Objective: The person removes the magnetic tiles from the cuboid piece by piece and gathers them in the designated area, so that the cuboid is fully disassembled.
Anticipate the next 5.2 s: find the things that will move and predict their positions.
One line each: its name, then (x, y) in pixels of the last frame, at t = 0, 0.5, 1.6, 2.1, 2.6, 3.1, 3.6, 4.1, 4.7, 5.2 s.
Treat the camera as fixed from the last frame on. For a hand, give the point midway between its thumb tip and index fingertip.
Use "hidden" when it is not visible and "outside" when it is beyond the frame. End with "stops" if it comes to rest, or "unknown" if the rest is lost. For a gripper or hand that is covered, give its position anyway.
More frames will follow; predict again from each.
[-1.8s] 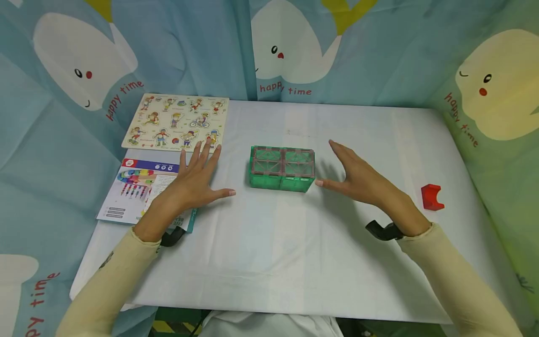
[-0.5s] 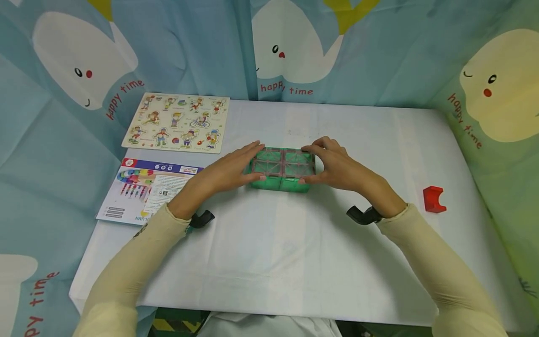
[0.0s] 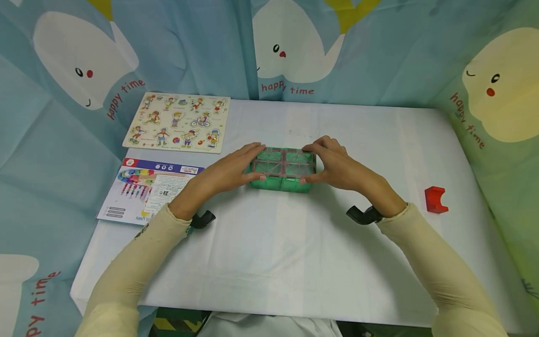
pink square magnetic tile: (300, 164) (300, 162) (373, 144) (388, 141) stops
green square magnetic tile: (313, 171) (313, 171) (313, 171) (313, 171) (313, 171) (312, 171) (317, 172) (321, 176) (347, 156) (360, 140)
right hand: (313, 167) (314, 166) (386, 145) (403, 144) (381, 142) (324, 162) (332, 165) (332, 177) (360, 157) (374, 140)

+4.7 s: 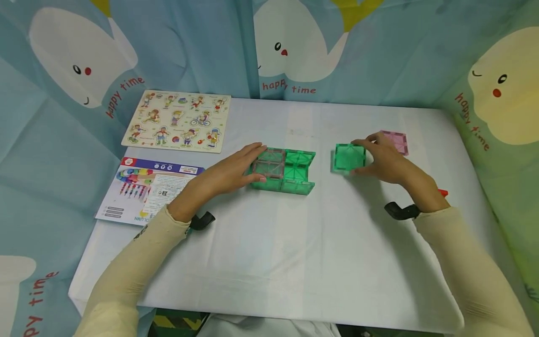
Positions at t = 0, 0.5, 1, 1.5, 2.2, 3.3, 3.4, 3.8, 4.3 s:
green square magnetic tile: (349, 157) (363, 141) (360, 140) stops
green square magnetic tile: (296, 187) (296, 187) (296, 187) (296, 187) (295, 187) (322, 143) (329, 132) (328, 132) (326, 138)
right hand: (362, 158) (376, 141) (374, 145) (353, 151) (317, 190) (346, 139) (351, 127) (346, 121) (343, 129)

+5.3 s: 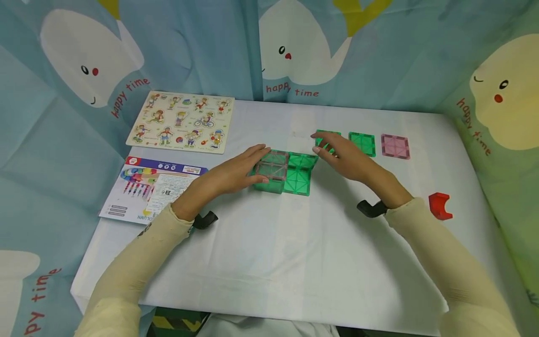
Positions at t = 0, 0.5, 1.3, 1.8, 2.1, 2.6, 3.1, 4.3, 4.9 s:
green square magnetic tile: (302, 161) (302, 161) (300, 163) (309, 156) (328, 146) (340, 157) (333, 168) stops
right hand: (323, 143) (320, 162) (318, 162) (326, 157) (347, 143) (358, 146) (348, 157) (315, 169) (307, 181)

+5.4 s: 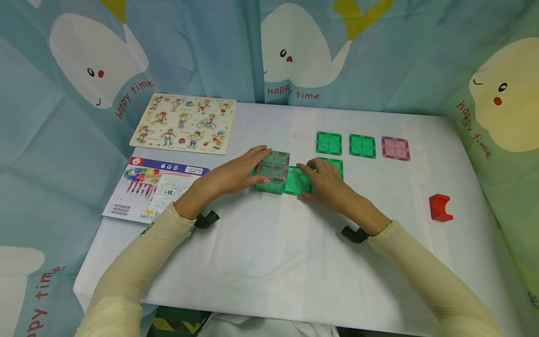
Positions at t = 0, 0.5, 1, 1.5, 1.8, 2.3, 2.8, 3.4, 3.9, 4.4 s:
green square magnetic tile: (298, 181) (335, 170) (370, 171) (365, 172) stops
pink square magnetic tile: (275, 166) (275, 166) (275, 166) (275, 166) (275, 166) (275, 166) (273, 166) (273, 164) (279, 157) (343, 148)
right hand: (309, 182) (348, 171) (381, 172) (376, 178) (368, 171) (308, 156) (291, 157) (290, 156) (300, 149) (367, 137)

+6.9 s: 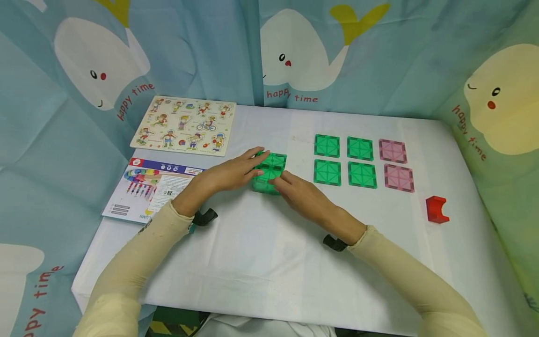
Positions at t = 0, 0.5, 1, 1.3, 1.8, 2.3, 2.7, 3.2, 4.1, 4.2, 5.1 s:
green square magnetic tile: (267, 185) (284, 183) (323, 198) (326, 201) (320, 204) stops
green square magnetic tile: (275, 161) (275, 161) (275, 161) (275, 161) (275, 161) (275, 161) (271, 162) (269, 164) (338, 157) (349, 162) (365, 209)
right hand: (285, 190) (303, 182) (343, 187) (345, 191) (339, 186) (298, 159) (286, 160) (285, 161) (357, 150) (368, 156) (382, 198)

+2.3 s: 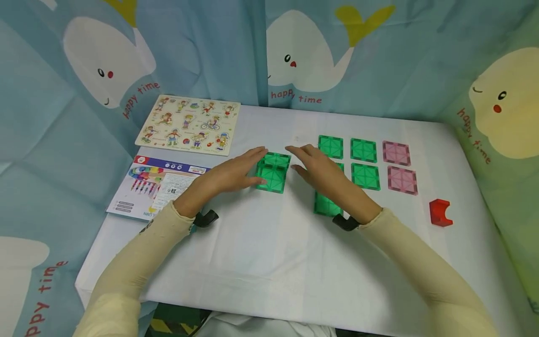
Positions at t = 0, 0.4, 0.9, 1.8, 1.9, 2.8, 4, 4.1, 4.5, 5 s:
green square magnetic tile: (277, 161) (275, 162) (272, 164) (342, 157) (353, 163) (368, 210) stops
right hand: (301, 159) (290, 160) (288, 161) (361, 151) (372, 157) (385, 200) (286, 182) (285, 182) (285, 179) (291, 181)

